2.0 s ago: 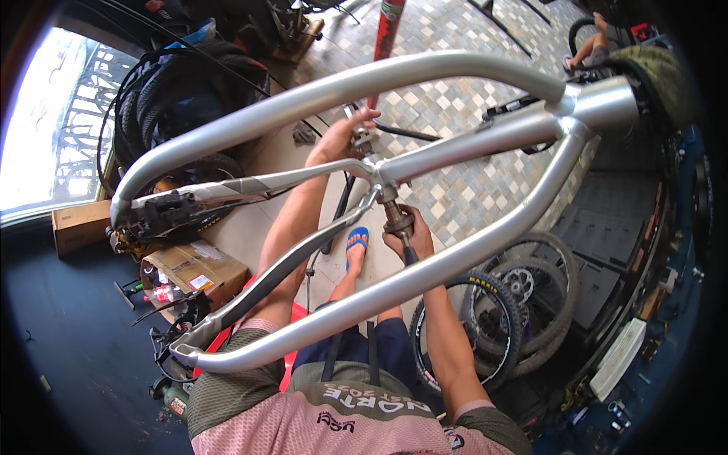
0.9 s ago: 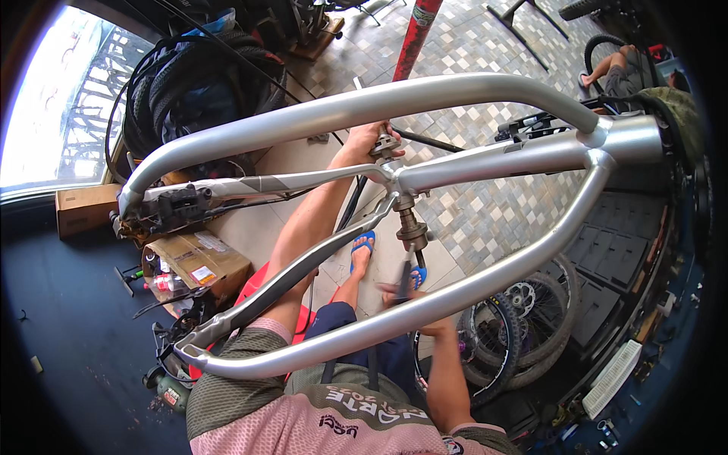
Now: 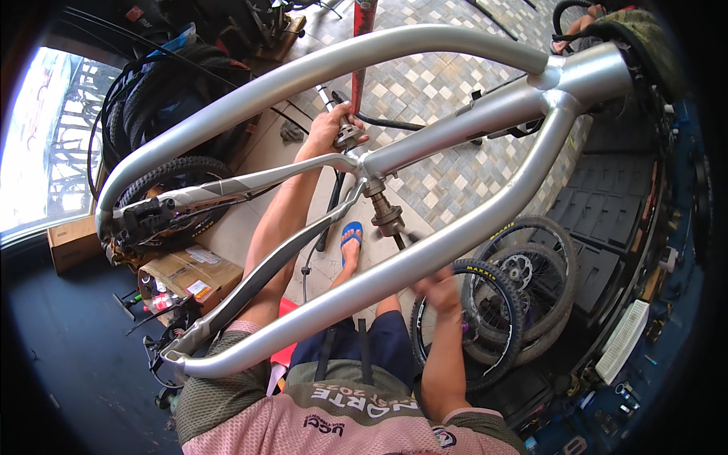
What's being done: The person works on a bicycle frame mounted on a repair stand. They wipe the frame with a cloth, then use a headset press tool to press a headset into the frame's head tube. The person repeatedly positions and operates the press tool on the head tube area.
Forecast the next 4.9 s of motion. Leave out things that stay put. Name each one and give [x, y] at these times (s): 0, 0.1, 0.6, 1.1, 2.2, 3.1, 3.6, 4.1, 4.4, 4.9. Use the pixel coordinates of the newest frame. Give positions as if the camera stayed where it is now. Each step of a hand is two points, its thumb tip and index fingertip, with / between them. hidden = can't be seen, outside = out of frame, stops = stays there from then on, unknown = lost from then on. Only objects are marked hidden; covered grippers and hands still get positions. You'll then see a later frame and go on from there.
left hand: [347, 101]/[349, 115] [354, 99]/[356, 113] [361, 100]/[363, 113] [362, 98]/[365, 113] [356, 107]/[358, 124] [358, 110]/[365, 123] [357, 112]/[363, 124] [361, 109]/[361, 122] [360, 109]/[361, 123] [366, 120]/[358, 121]
right hand: [407, 272]/[401, 248] [426, 241]/[434, 217] [407, 242]/[409, 226] [409, 241]/[412, 220] [375, 280]/[370, 270] [391, 291]/[385, 267] [362, 293]/[354, 284] [362, 247]/[371, 231] [339, 288]/[342, 270] [340, 266]/[338, 261]

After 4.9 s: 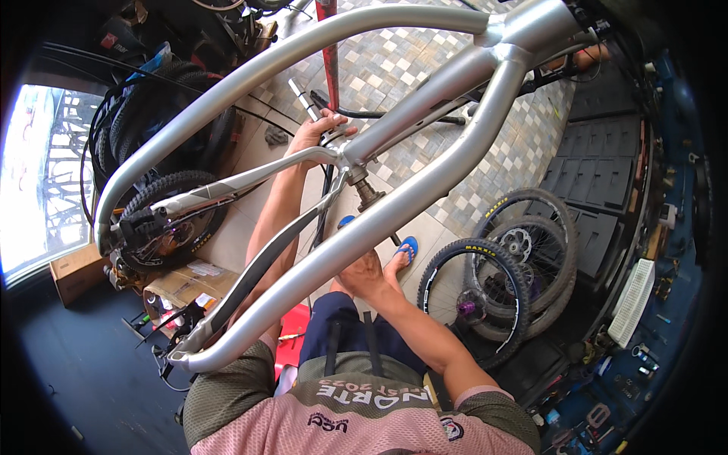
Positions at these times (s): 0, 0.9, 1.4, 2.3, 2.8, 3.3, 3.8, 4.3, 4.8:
headset press with black handles: [369, 198] [379, 207] [362, 203] [358, 206] [356, 208] [358, 204] [373, 205] stops
cylindrical metal press adapter: [363, 189] [354, 189] [350, 189] [347, 191] [346, 193] [348, 191] hidden hidden hidden
left hand: [336, 114]/[330, 116] [330, 116]/[323, 117] [325, 115]/[319, 115] [322, 115]/[316, 117] [322, 118]/[317, 120] [326, 120]/[335, 114] [330, 118]/[345, 118] [325, 116]/[336, 108] [324, 115]/[332, 125]
right hand: [334, 258]/[331, 253] [434, 171]/[435, 169] [394, 200]/[400, 187] [355, 205]/[367, 210] [349, 216]/[353, 217] [380, 206]/[364, 203] [436, 173]/[442, 172] [367, 227]/[396, 194] [353, 215]/[376, 187]

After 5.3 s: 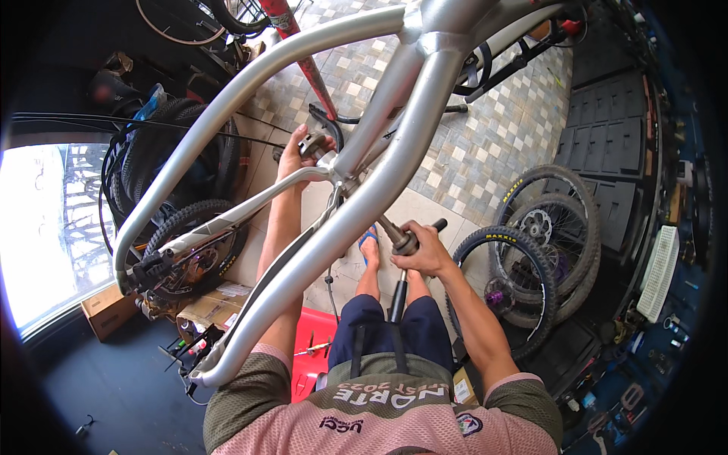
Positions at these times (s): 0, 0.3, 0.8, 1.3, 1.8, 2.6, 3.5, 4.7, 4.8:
headset press with black handles: [400, 240] [421, 262] [444, 281] [430, 273] [444, 290] [431, 267] [397, 228] [393, 222] [392, 221]
round metal press end plate: [309, 144] [269, 136] [391, 293] [421, 301] [407, 281] [307, 196] [294, 164] stops
cylindrical metal press adapter: [390, 230] [429, 270] [457, 297] [439, 282] [414, 260] [309, 183] [292, 141] [314, 147] [311, 144]
left hand: [302, 125]/[322, 136] [263, 126]/[270, 121] [399, 289]/[407, 272] [444, 295]/[438, 288] [418, 269]/[420, 262] [299, 177]/[307, 175] [295, 146]/[296, 129] [309, 142]/[305, 124] [305, 145]/[303, 127]
right hand: [394, 262]/[402, 232] [434, 298]/[438, 271] [459, 321]/[463, 303] [438, 308]/[450, 278] [454, 324]/[464, 288] [450, 310]/[454, 282] [422, 283]/[426, 251] [406, 263]/[409, 233] [405, 264]/[408, 233]

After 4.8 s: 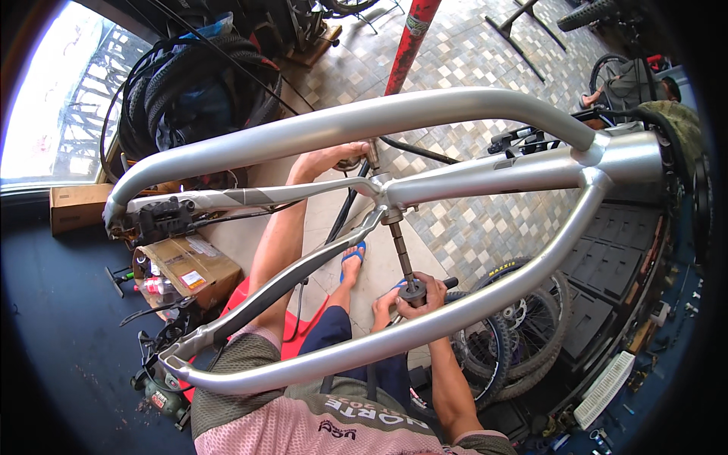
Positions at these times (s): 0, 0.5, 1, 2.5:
headset press with black handles: [405, 259] [408, 262] [406, 264] [396, 220]
round metal press end plate: [347, 163] [359, 141] [369, 145] hidden
left hand: [367, 152]/[372, 135] [349, 116]/[369, 125] [376, 121]/[373, 131] [373, 128]/[379, 128]
right hand: [399, 303]/[415, 277] [397, 302]/[414, 284] [396, 298]/[422, 277] [378, 232]/[409, 206]

